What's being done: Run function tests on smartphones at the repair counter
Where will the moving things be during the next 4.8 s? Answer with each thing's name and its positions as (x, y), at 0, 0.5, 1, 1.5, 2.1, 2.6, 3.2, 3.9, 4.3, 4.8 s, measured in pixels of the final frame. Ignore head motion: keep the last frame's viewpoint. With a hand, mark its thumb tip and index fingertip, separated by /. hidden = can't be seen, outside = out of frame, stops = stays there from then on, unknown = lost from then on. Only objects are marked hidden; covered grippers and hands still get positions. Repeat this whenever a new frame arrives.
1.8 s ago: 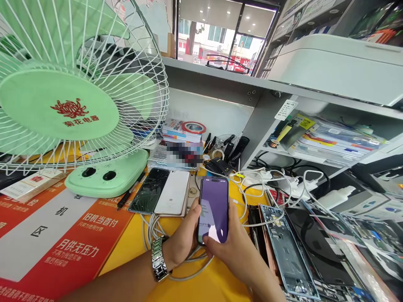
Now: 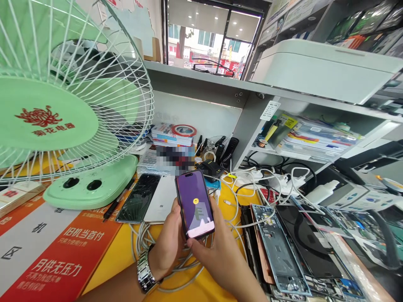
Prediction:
dark-framed smartphone with lit screen: (195, 204) (198, 207) (197, 207) (197, 206) (197, 206) (198, 207) (197, 206) (200, 209) (210, 220) (210, 221)
left hand: (181, 202)/(195, 190) (183, 204)/(193, 189) (181, 204)/(193, 189) (183, 203)/(196, 190) (182, 203)/(195, 190) (183, 204)/(194, 189) (184, 205)/(193, 189) (187, 205)/(199, 194) (198, 215)/(212, 203) (196, 212)/(214, 205)
right hand: (195, 238)/(208, 196) (202, 230)/(208, 197) (200, 232)/(209, 195) (208, 230)/(206, 196) (206, 237)/(209, 194) (215, 233)/(209, 195) (194, 240)/(212, 196) (214, 229)/(205, 202) (221, 210)/(220, 226) (232, 209)/(215, 205)

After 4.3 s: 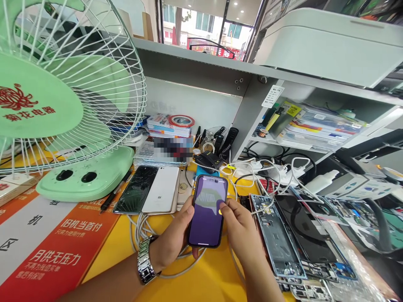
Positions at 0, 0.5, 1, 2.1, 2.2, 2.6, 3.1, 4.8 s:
dark-framed smartphone with lit screen: (208, 211) (208, 212) (198, 198) stops
left hand: (195, 205)/(210, 193) (194, 203)/(212, 195) (182, 190)/(201, 189) (182, 190)/(203, 193) (184, 190)/(204, 196) (183, 192)/(202, 195) (185, 190)/(206, 198) (186, 189)/(207, 196)
right hand: (220, 200)/(219, 216) (231, 199)/(213, 195) (211, 212)/(204, 193) (208, 223)/(201, 197) (207, 223)/(201, 197) (208, 209)/(202, 198) (208, 225)/(200, 198) (207, 227)/(199, 198)

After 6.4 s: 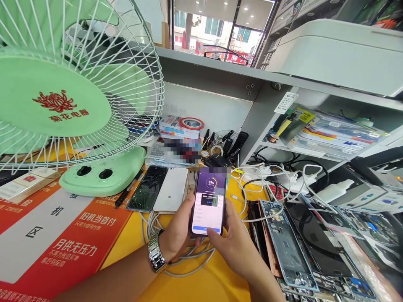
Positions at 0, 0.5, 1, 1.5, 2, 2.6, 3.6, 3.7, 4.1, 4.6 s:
dark-framed smartphone with lit screen: (210, 201) (210, 202) (209, 202) (209, 201) (210, 202) (209, 202) (208, 201) (208, 201) (213, 210) (214, 209)

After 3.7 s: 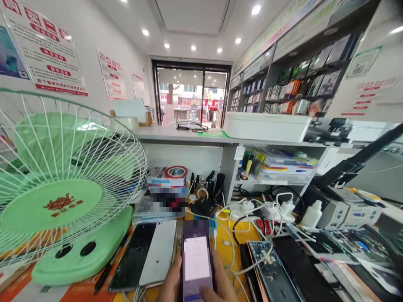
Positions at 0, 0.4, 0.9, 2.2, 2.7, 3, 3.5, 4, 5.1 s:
dark-framed smartphone with lit screen: (197, 260) (201, 271) (201, 271) (203, 278) (205, 282) (206, 281) (204, 279) (199, 288) (206, 290)
left hand: (181, 255)/(196, 249) (188, 267)/(193, 249) (189, 265)/(199, 249) (197, 278)/(196, 253) (202, 290)/(195, 253) (201, 293)/(194, 254) (190, 265)/(212, 268) (186, 261)/(219, 282) (190, 258)/(196, 269)
right hand: (198, 289)/(200, 248) (204, 271)/(202, 259) (204, 268)/(202, 265) (215, 272)/(206, 272) (217, 275)/(208, 278) (225, 266)/(213, 278) (217, 273)/(208, 273) (212, 277)/(204, 278) (217, 269)/(209, 264)

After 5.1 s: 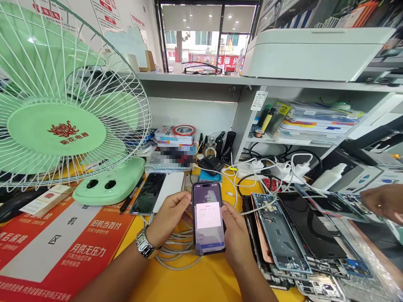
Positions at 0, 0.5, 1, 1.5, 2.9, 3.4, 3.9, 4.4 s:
dark-framed smartphone with lit screen: (208, 217) (209, 217) (210, 216) (210, 215) (206, 204) stops
left hand: (194, 193)/(200, 203) (195, 195)/(199, 205) (195, 196)/(194, 198) (195, 196)/(194, 199) (196, 200)/(205, 202) (191, 197)/(208, 199) (190, 196)/(208, 198) (192, 197)/(208, 203)
right hand: (220, 204)/(213, 202) (221, 206)/(214, 203) (222, 207)/(215, 202) (222, 207)/(215, 204) (212, 218)/(211, 194) (216, 213)/(209, 193) (209, 227)/(206, 195) (213, 215)/(208, 197)

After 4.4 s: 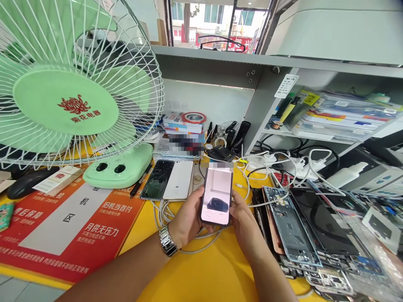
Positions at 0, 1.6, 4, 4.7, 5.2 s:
left hand: (204, 187)/(221, 194) (217, 221)/(222, 189) (199, 191)/(214, 186) (199, 193)/(217, 189) (199, 193)/(218, 187)
right hand: (227, 206)/(220, 188) (232, 206)/(225, 187) (215, 217)/(224, 186) stops

